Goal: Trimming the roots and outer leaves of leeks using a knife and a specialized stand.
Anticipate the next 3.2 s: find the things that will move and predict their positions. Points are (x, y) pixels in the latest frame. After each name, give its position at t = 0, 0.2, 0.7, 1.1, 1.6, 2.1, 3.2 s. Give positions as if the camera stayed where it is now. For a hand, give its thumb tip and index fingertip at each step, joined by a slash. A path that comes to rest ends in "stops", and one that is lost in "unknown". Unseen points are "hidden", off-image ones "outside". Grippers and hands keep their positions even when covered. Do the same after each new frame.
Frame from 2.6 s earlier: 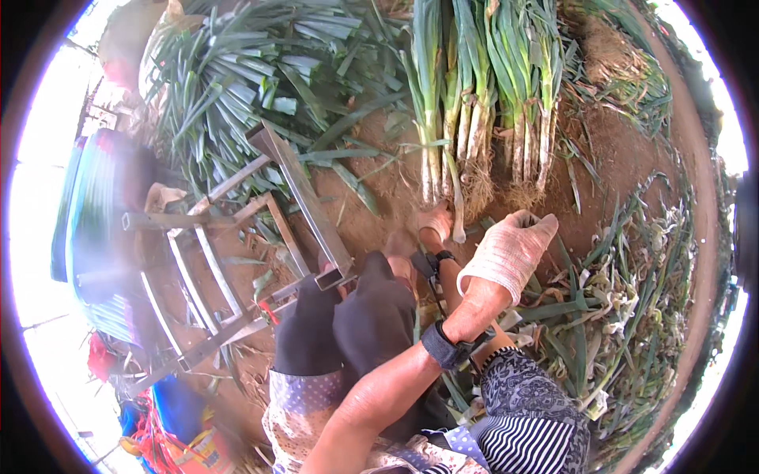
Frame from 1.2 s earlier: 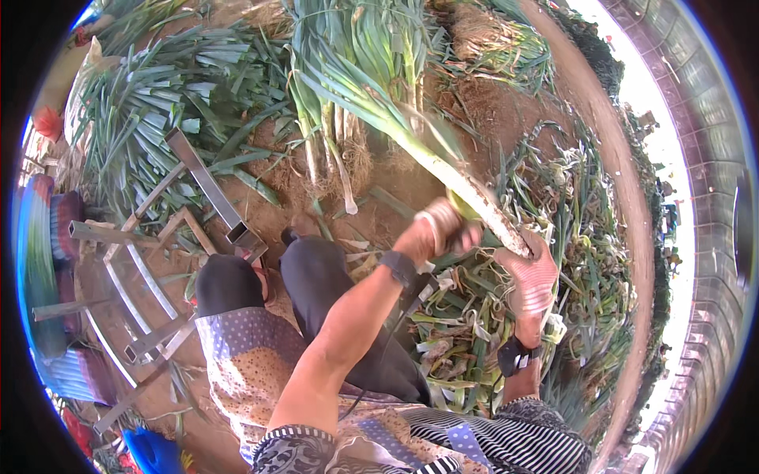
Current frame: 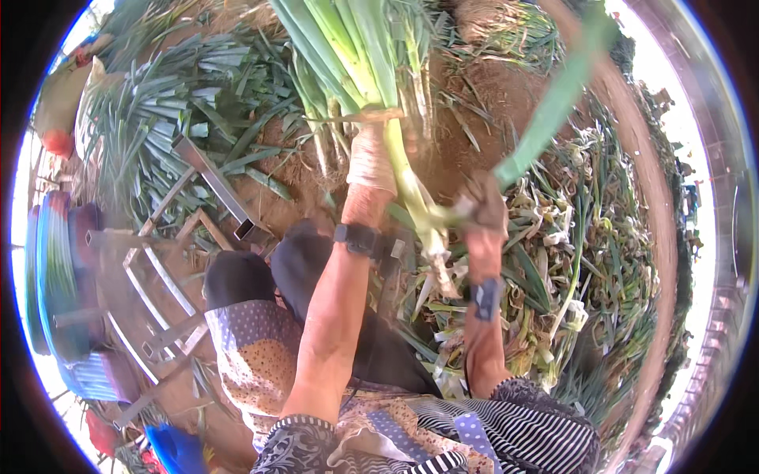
leek with long green leaves: (389, 130) (386, 138) (363, 124) (392, 139) (351, 146) (331, 154) (336, 160)
long green leek leaf: (551, 109) (493, 233) hidden hidden hidden hidden hidden
white leek outer sheath: hidden (456, 289) (455, 285) (431, 273) (406, 269) (415, 253) (501, 376)
left hand: (370, 106)/(398, 119) (336, 112)/(389, 129) (317, 111)/(380, 115) (329, 109)/(383, 115) (294, 89)/(352, 100) (322, 97)/(308, 102) (319, 108)/(320, 116)
right hand: (480, 186)/(472, 179) (485, 311)/(485, 315) (480, 228)/(477, 215) (433, 223)/(435, 223) (418, 246)/(427, 220) (421, 256)/(419, 246) (525, 420)/(525, 415)

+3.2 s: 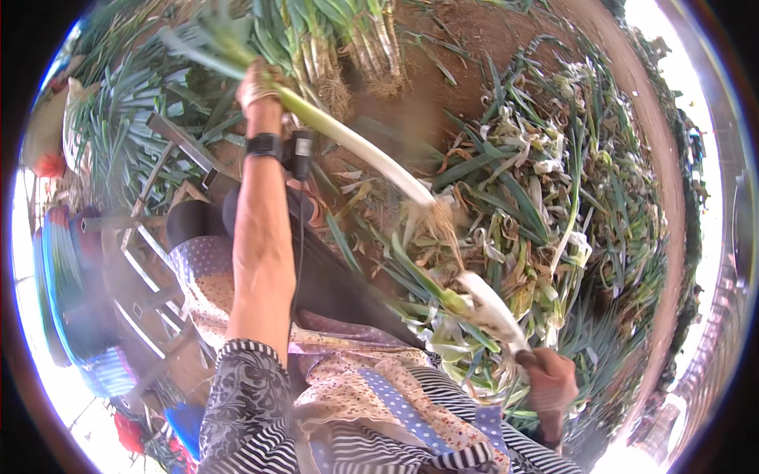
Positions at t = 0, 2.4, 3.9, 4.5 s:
leek with long green leaves: (291, 102) (351, 67) (359, 83) (327, 78)
left hand: (266, 58)/(268, 65) (311, 43)/(372, 50) (354, 53)/(389, 61) (329, 38)/(342, 43)
right hand: (522, 359)/(521, 353) (451, 239)/(458, 233) (380, 126)/(393, 95) (430, 292)/(428, 283)

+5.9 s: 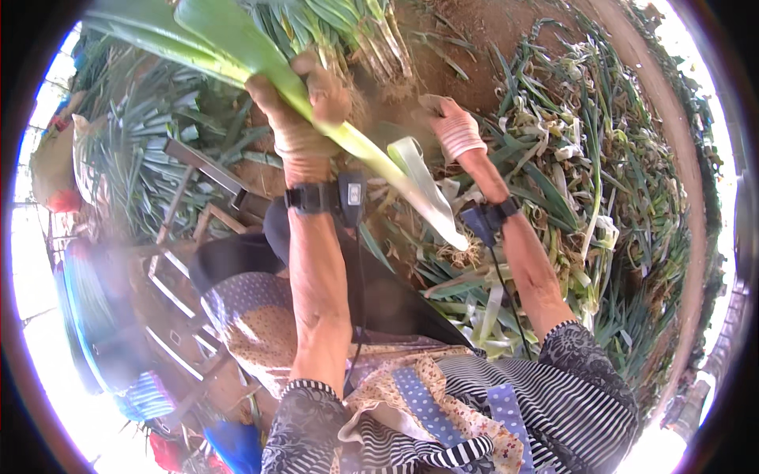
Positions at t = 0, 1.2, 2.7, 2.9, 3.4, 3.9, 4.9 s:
leek with long green leaves: (323, 121) (308, 128) (306, 164) (298, 151) (132, 268) (88, 339) (208, 315)
left hand: (245, 91)/(310, 66) (236, 81)/(283, 65) (211, 152)/(268, 81) (215, 161)/(263, 96) (87, 315)/(75, 239) (87, 416)/(79, 386) (182, 335)/(192, 328)
right hand: (417, 118)/(425, 102) (524, 267)/(522, 263) (373, 184)/(362, 172) (177, 133)/(178, 131) (323, 157)/(316, 120) (208, 190)/(182, 166) (272, 190)/(272, 187)

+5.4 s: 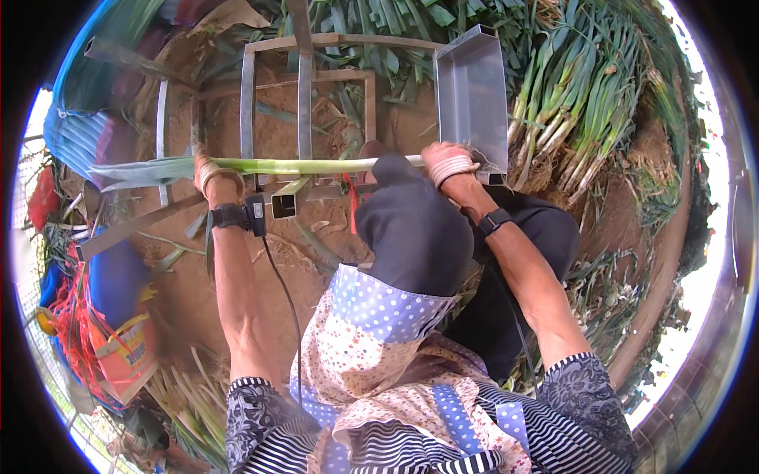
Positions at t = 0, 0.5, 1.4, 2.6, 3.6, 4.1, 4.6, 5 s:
leek with long green leaves: (261, 166) (255, 170) (280, 153) (303, 164) (238, 191) stops
leek with long green leaves: (521, 101) (521, 101) (521, 101) (521, 101) (527, 107) (528, 100) (592, 127) (620, 260)
left hand: (196, 143)/(205, 152) (190, 154)/(210, 160) (235, 148)/(229, 118) (287, 176)/(278, 155) (595, 221)/(590, 221) (596, 201)/(592, 203) (581, 174)/(577, 172) (607, 192)/(593, 206)
right hand: (434, 161)/(436, 154) (439, 129)/(436, 118) (517, 264)/(518, 256) (504, 289)/(508, 281) (492, 153)/(498, 151) (488, 132)/(485, 129) (577, 182)/(568, 169) (570, 377)/(568, 370)

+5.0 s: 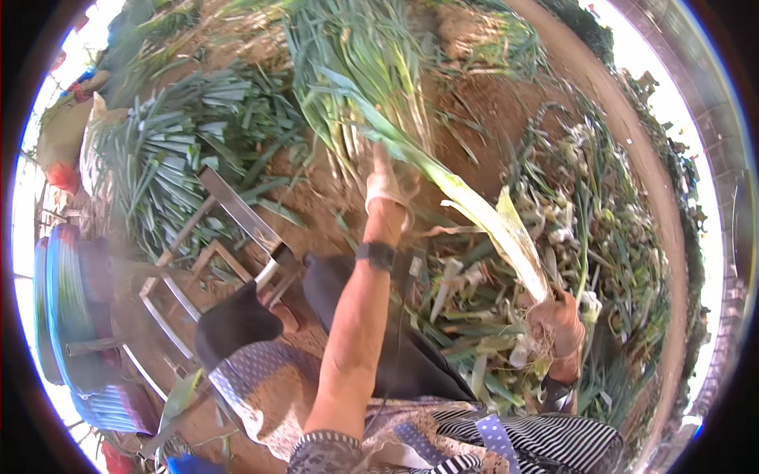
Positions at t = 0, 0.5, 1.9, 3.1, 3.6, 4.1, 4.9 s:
leek with long green leaves: (436, 172) (475, 204) (408, 208) (401, 227) (369, 194) (359, 198) (359, 199)
left hand: (381, 141)/(402, 156) (433, 168)/(428, 158) (360, 149)/(373, 146) (366, 159)/(385, 173) (291, 145)/(336, 150) (289, 156)/(308, 156) (301, 140)/(313, 145)
right hand: (531, 304)/(533, 295) (483, 323)/(498, 303) (454, 271)/(478, 236) (481, 339)/(485, 336) (506, 346)/(515, 330) (438, 268)/(442, 256) (533, 360)/(537, 358)

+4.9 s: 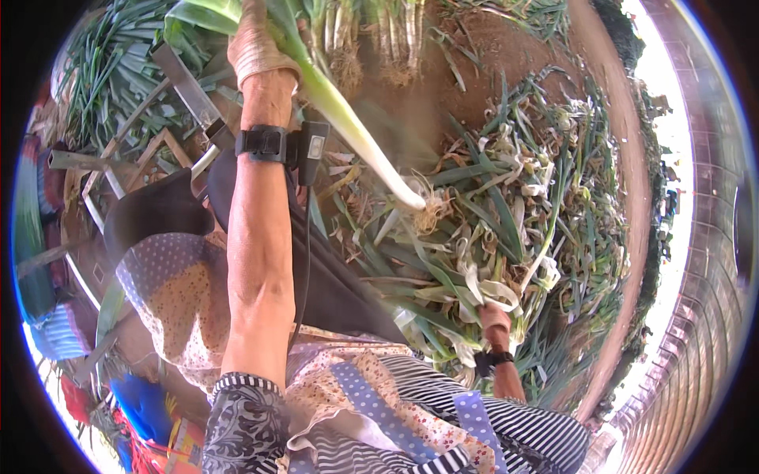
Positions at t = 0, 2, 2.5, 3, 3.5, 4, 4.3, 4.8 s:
leek with long green leaves: (308, 77) (276, 34) (266, 44) (283, 44) (301, 38) (293, 35) (297, 39) (310, 48)
left hand: (253, 2)/(268, 12) (207, 22)/(276, 12) (195, 35)/(283, 8) (228, 8)/outside (260, 5)/outside (222, 15)/outside (230, 9)/outside (241, 6)/outside
right hand: (477, 306)/(482, 305) (530, 302)/(539, 306) (375, 165)/(397, 118) (385, 152)/(411, 130) (342, 54)/(370, 20) (348, 59)/(336, 37) (413, 147)/(407, 150) (342, 93)/(343, 68)

